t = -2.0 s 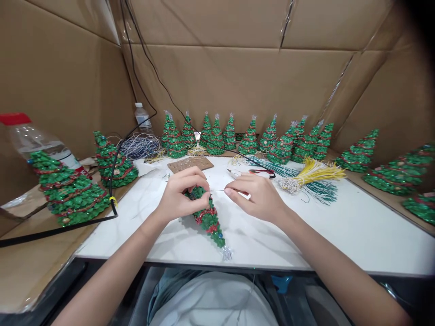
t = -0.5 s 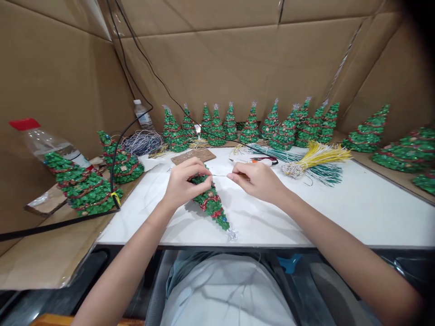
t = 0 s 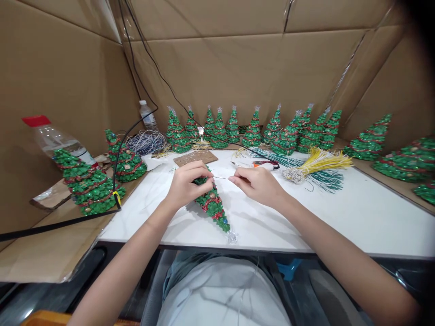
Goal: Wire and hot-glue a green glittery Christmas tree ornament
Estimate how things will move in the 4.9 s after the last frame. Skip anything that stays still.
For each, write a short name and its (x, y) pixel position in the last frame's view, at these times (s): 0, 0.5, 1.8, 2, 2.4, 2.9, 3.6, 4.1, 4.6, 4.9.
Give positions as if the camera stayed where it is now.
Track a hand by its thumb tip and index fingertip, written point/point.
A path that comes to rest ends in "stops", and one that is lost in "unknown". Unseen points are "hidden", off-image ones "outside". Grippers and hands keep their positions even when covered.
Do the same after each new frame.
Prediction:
green glittery Christmas tree ornament with star: (212, 203) (212, 204) (212, 203) (212, 204) (212, 204) (208, 196) (205, 195) stops
awl with wooden handle: (239, 179) (238, 181) (239, 181) (239, 181) (238, 181) (241, 176) (241, 178) (240, 179) (233, 198) (232, 198)
left hand: (212, 177)/(214, 181) (211, 176)/(214, 178) (212, 178)/(215, 177) (212, 178)/(214, 178) (211, 177)/(213, 179) (200, 168)/(202, 171) (164, 158)/(165, 161) (178, 155)/(177, 162) (195, 162)/(181, 178) (195, 162)/(178, 178)
right hand: (231, 178)/(237, 186) (231, 182)/(238, 183) (233, 179)/(236, 186) (233, 179)/(236, 186) (232, 178)/(235, 185) (235, 175)/(241, 180) (235, 175)/(240, 181) (234, 177)/(240, 181) (226, 198)/(236, 199) (226, 199)/(237, 200)

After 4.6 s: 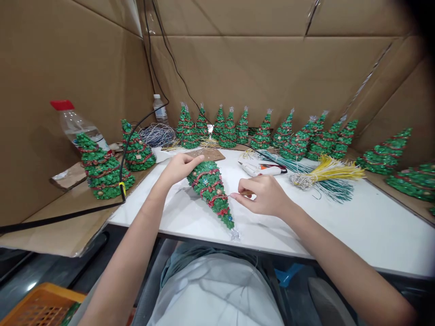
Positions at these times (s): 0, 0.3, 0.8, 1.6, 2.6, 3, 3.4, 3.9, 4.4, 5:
awl with wooden handle: (241, 195) (240, 195) (252, 178) (244, 186) (247, 196) stops
yellow wire: hidden hidden hidden hidden hidden hidden (320, 162) (320, 159) (332, 142) (285, 119)
right hand: (233, 195)/(243, 197) (232, 196)/(243, 198) (243, 176)/(253, 182) (245, 189)/(242, 187) (311, 170)/(300, 165) (310, 171)/(301, 174) (316, 160)/(310, 163) (331, 139)/(332, 140) (358, 107)/(358, 105) (330, 80)/(331, 80)

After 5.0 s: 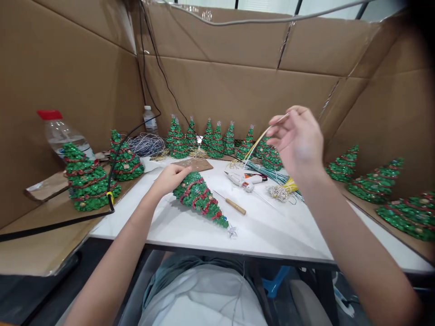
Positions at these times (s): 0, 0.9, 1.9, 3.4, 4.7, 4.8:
yellow wire: (260, 138) (207, 147) (193, 165) (192, 186) stops
left hand: (193, 169)/(182, 182) (188, 162)/(191, 161) (194, 168)/(195, 167) (183, 162)/(186, 177) (188, 165)/(185, 180) (188, 166)/(183, 181)
right hand: (289, 112)/(290, 112) (232, 135)/(236, 134) (196, 165)/(195, 170) (200, 185)/(203, 194) (204, 184)/(207, 193) (204, 187)/(208, 195)

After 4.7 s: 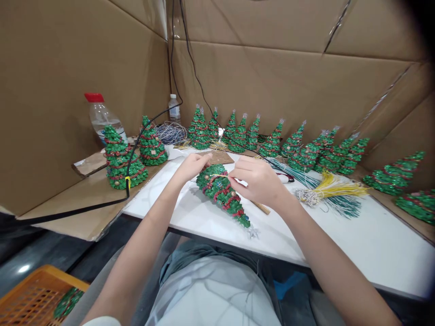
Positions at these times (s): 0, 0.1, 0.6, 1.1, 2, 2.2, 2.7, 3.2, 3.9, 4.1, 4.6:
yellow wire: (219, 177) (219, 177) (218, 180) (215, 177) (221, 182) (224, 183) (221, 182) (228, 186) (220, 182) stops
left hand: (213, 155)/(208, 170) (213, 155)/(207, 170) (215, 159)/(202, 171) (216, 160)/(204, 172) (212, 165)/(212, 179) (210, 161)/(208, 182) (211, 162)/(212, 184) (213, 168)/(197, 184) (213, 165)/(199, 180) stops
right hand: (232, 176)/(234, 185) (232, 178)/(235, 187) (228, 181)/(233, 189) (225, 172)/(226, 179) (223, 187)/(219, 179) (235, 189)/(231, 184) (231, 184)/(222, 184) (249, 196)/(245, 193) (231, 183)/(227, 189) (227, 183)/(224, 186) (229, 182)/(227, 188)

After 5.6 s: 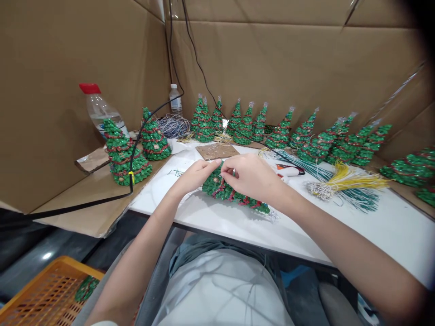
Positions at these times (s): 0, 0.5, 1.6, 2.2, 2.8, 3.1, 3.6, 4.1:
white hot glue gun: (287, 171) (287, 171) (287, 171) (287, 171) (274, 172) (274, 171) (284, 145) (261, 162)
left hand: (222, 161)/(212, 177) (222, 164)/(209, 178) (220, 165)/(210, 178) (223, 163)/(223, 179) (216, 177)/(219, 178) stops
right hand: (229, 172)/(226, 179) (227, 173)/(227, 183) (227, 176)/(225, 183) (242, 169)/(238, 172) (291, 172)/(276, 167) (289, 174)/(274, 168) (278, 156)/(274, 152) (257, 170)/(260, 172)

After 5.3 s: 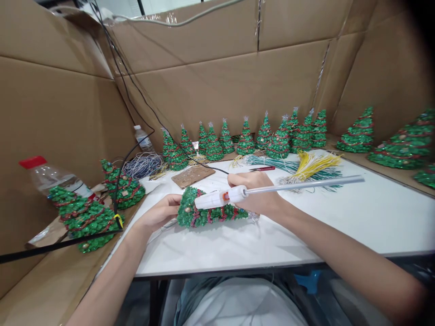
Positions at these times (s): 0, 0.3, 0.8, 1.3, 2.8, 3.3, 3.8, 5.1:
white hot glue gun: (222, 197) (222, 197) (222, 195) (222, 194) (207, 176) (202, 175) (198, 174) (206, 174)
right hand: (233, 191)/(234, 192) (233, 191)/(234, 192) (228, 191)/(236, 192) (229, 190)/(237, 190) (223, 183)/(225, 178) (218, 181)/(219, 172) (214, 181)/(214, 169) (223, 182)/(223, 175)

